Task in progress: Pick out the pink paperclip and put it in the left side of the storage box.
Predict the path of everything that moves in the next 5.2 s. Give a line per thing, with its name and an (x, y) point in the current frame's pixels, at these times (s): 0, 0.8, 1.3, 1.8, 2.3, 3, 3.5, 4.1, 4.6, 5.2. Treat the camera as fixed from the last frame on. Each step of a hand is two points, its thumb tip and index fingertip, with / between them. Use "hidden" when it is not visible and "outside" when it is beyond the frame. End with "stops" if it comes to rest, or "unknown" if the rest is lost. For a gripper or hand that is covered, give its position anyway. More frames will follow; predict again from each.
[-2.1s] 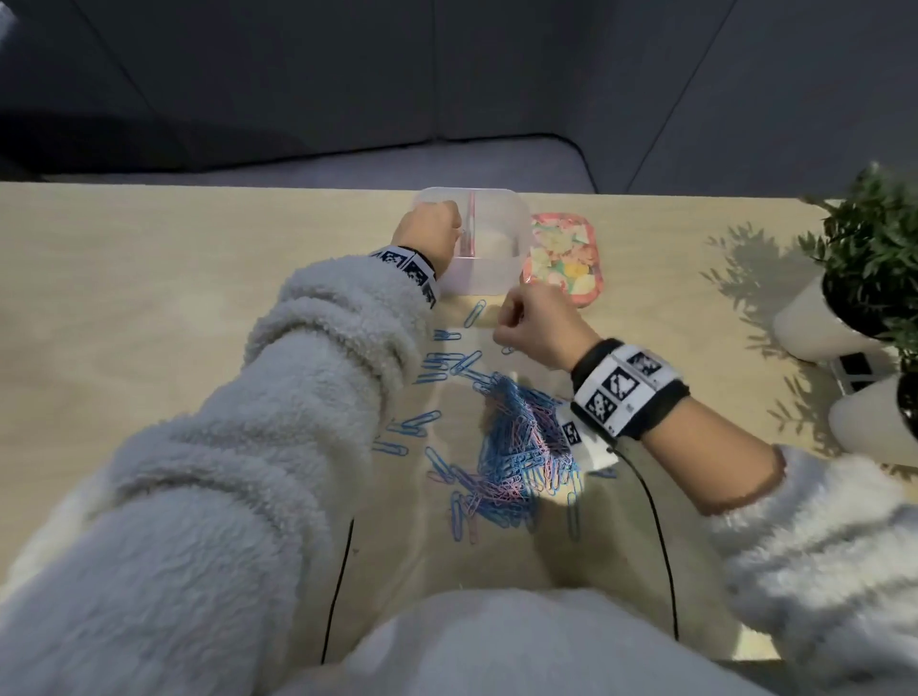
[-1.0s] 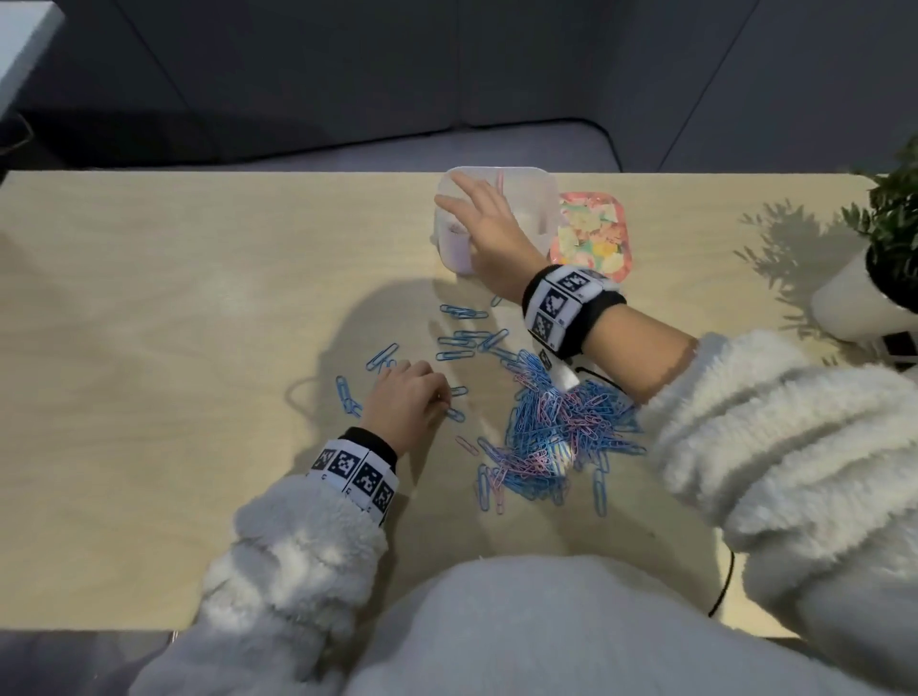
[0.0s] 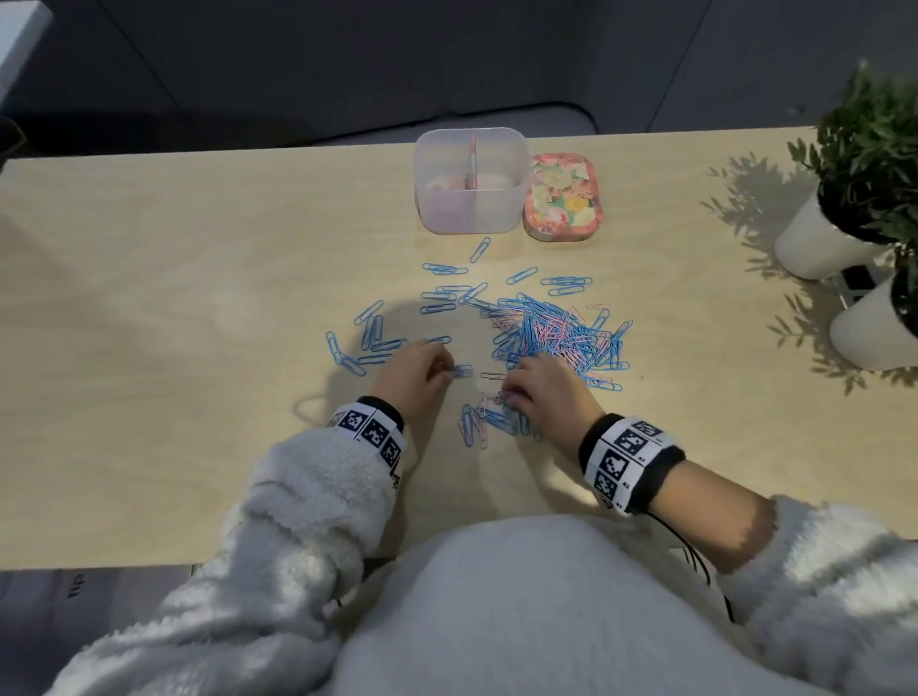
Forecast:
pink paperclip: (493, 376) (544, 350) (550, 346) (519, 347) (506, 319) (492, 313) (506, 320) (493, 329) (487, 352) (468, 347)
left hand: (448, 375)/(448, 370) (448, 384)/(443, 383) (442, 366)/(440, 354) (462, 381)/(460, 379) (460, 337)/(480, 325) (489, 311)/(485, 324) (474, 314)/(481, 323) (489, 315)/(485, 341) (486, 358)/(481, 361) (441, 350)/(440, 354)
right hand: (503, 394)/(504, 391) (548, 346)/(545, 346) (567, 344)/(550, 342) (525, 347)/(521, 336) (512, 315)/(519, 303) (498, 323)/(489, 321) (515, 321)/(505, 323) (502, 329)/(496, 341) (494, 344)/(491, 362) (516, 343)/(507, 345)

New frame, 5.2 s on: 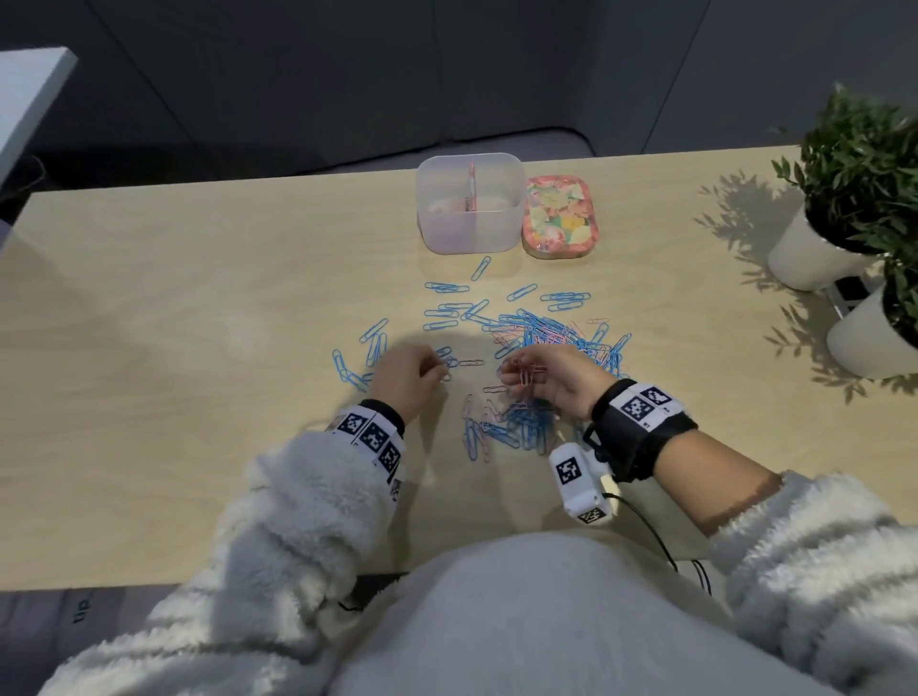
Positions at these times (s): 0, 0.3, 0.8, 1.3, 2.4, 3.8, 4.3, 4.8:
pink paperclip: (485, 449) (485, 449) (485, 449) (485, 449) (485, 449) (477, 435) (487, 414) (520, 247)
blue paperclip: hidden hidden hidden hidden (470, 431) (440, 404) stops
left hand: (444, 366)/(443, 370) (413, 379)/(438, 348) (466, 392)/(463, 389) (472, 344)/(472, 348) (474, 446)/(455, 436) (437, 426)/(433, 421) (453, 286)/(454, 288) (449, 187)/(451, 191)
right hand: (517, 358)/(509, 360) (490, 380)/(493, 379) (507, 379)/(496, 377) (493, 405)/(501, 407) (506, 445)/(507, 442) (484, 429)/(486, 425) (493, 416)/(492, 417) (526, 245)/(521, 255)

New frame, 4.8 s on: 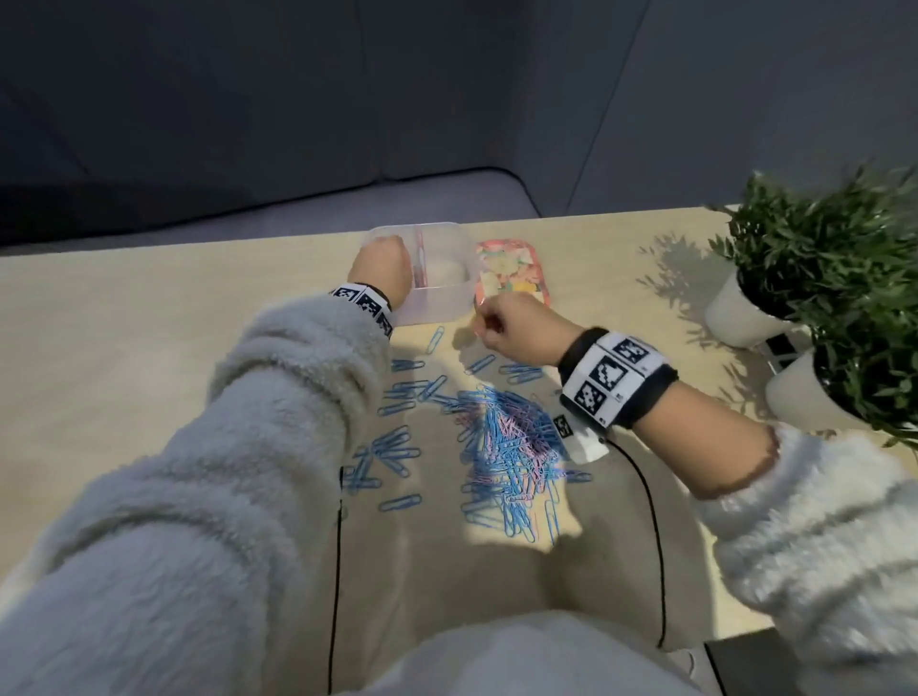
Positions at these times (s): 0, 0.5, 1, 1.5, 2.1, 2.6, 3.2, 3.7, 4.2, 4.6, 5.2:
small bunch of pink paperclips: hidden hidden hidden hidden hidden hidden hidden hidden (511, 421) (532, 403) (521, 406)
left hand: (397, 261)/(399, 263) (348, 285)/(365, 274) (480, 467)/(483, 441) (478, 470)/(469, 441) (440, 388)/(442, 389) (470, 419)/(465, 413) (431, 448)/(431, 440) (436, 456)/(432, 453) (458, 417)/(461, 424) (506, 413)/(492, 426) (487, 411)/(483, 412)
right hand: (485, 328)/(479, 336) (389, 256)/(375, 240) (513, 377)/(493, 380) (594, 411)/(561, 406) (548, 404)/(543, 411) (524, 389)/(529, 399) (470, 419)/(475, 418) (470, 426)/(478, 438) (510, 414)/(523, 415) (529, 399)/(533, 408) (541, 392)/(529, 407)

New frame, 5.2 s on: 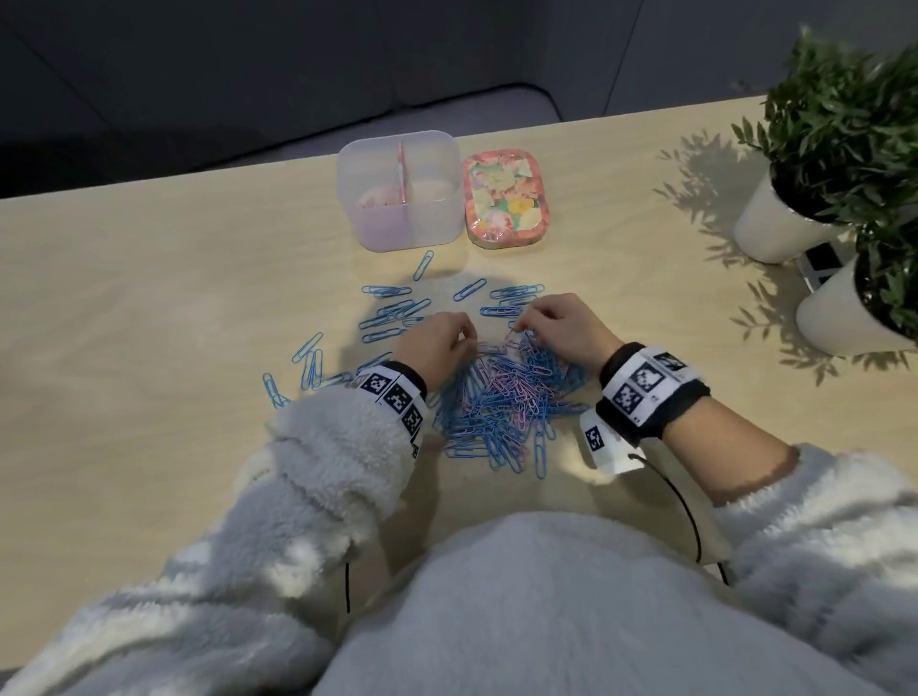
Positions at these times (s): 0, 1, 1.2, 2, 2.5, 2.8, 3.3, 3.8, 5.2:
small bunch of pink paperclips: (512, 332) (449, 199) (405, 180) (391, 194) (382, 202) stops
left hand: (473, 337)/(470, 338) (440, 334)/(448, 330) (433, 333)/(438, 327) (380, 179)/(380, 176) (494, 312)/(493, 306) (493, 317)/(486, 310) (489, 296)/(486, 294) (486, 295)/(494, 293) (514, 312)/(522, 311)
right hand: (529, 315)/(516, 331) (435, 184)/(437, 185) (389, 165)/(385, 158) (516, 201)/(502, 202) (525, 328)/(531, 326) (530, 340)/(531, 342) (570, 306)/(574, 318) (569, 313)/(566, 315) (567, 357)/(570, 362)

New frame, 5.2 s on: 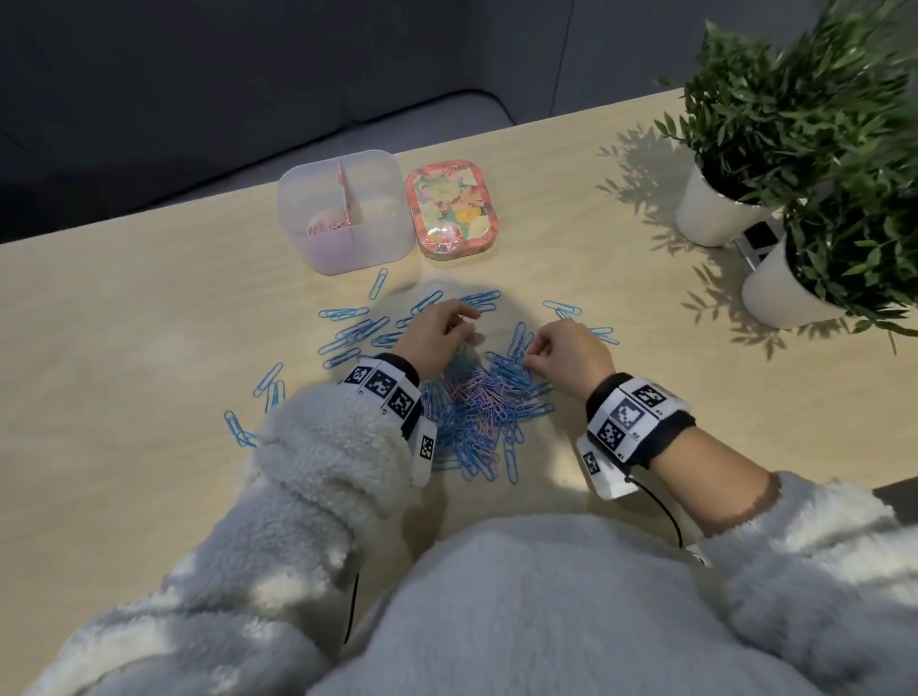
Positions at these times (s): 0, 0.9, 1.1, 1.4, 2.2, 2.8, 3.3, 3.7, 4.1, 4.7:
few pink paperclips: hidden hidden hidden hidden hidden (511, 386) (530, 344) (487, 372) (426, 271) (328, 217)
pink paperclip: hidden hidden hidden hidden hidden hidden (462, 382) (431, 376) (399, 351) (303, 252)
left hand: (470, 320)/(479, 319) (472, 365)/(466, 366) (460, 333)/(457, 349) (471, 332)/(466, 359) (460, 343)/(456, 341) (445, 343)/(444, 351) (459, 374)/(437, 386) (433, 366)/(421, 384) (399, 352)/(393, 361) (301, 253)/(306, 262)
right hand: (528, 359)/(531, 363) (621, 316)/(610, 312) (595, 322)/(574, 332) (567, 344)/(568, 350) (561, 359)/(567, 367) (509, 386)/(521, 387) (527, 339)/(511, 336) (483, 380)/(488, 375) (423, 263)/(425, 274) (310, 143)/(300, 179)

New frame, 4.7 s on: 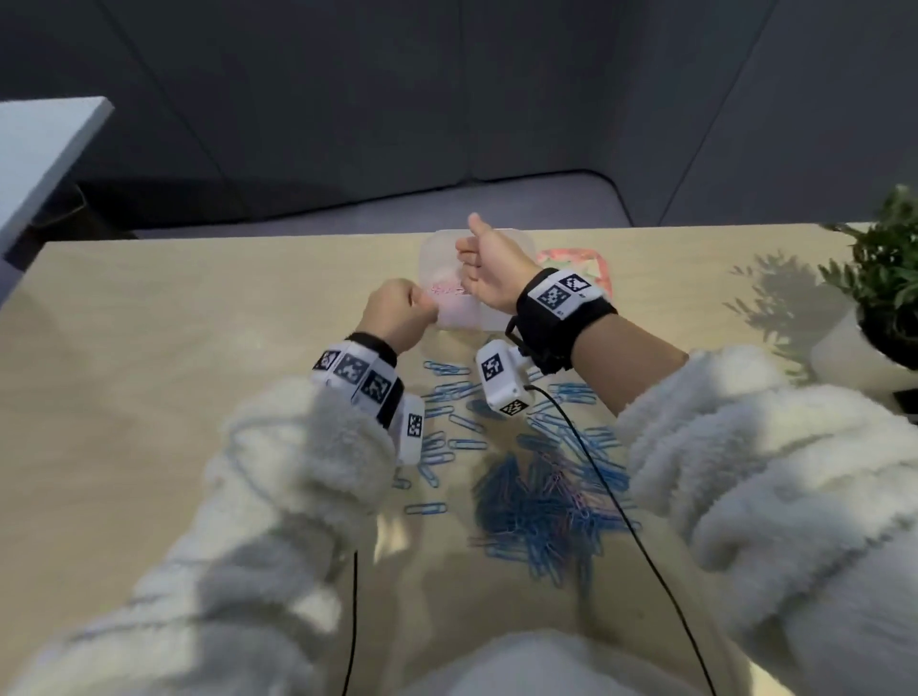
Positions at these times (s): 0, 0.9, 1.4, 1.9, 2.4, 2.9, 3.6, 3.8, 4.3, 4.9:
few pink paperclips: hidden hidden (600, 459) (592, 444) (587, 451) (568, 449) (648, 440) (661, 457) (635, 418) (683, 432)
left hand: (431, 310)/(434, 320) (530, 446)/(514, 439) (515, 458)/(505, 449) (518, 428)/(525, 428) (539, 440)/(549, 448) (560, 468)/(543, 479) (561, 446)/(575, 454) (587, 453)/(583, 458) (583, 448)/(579, 452) (594, 442)/(587, 452)
right hand: (467, 217)/(450, 247) (561, 456)/(563, 454) (608, 455)/(600, 455) (608, 442)/(590, 444) (588, 454)/(586, 460) (567, 446)/(578, 454) (646, 435)/(649, 429) (664, 454)/(665, 446) (634, 433)/(629, 415) (696, 419)/(687, 431)

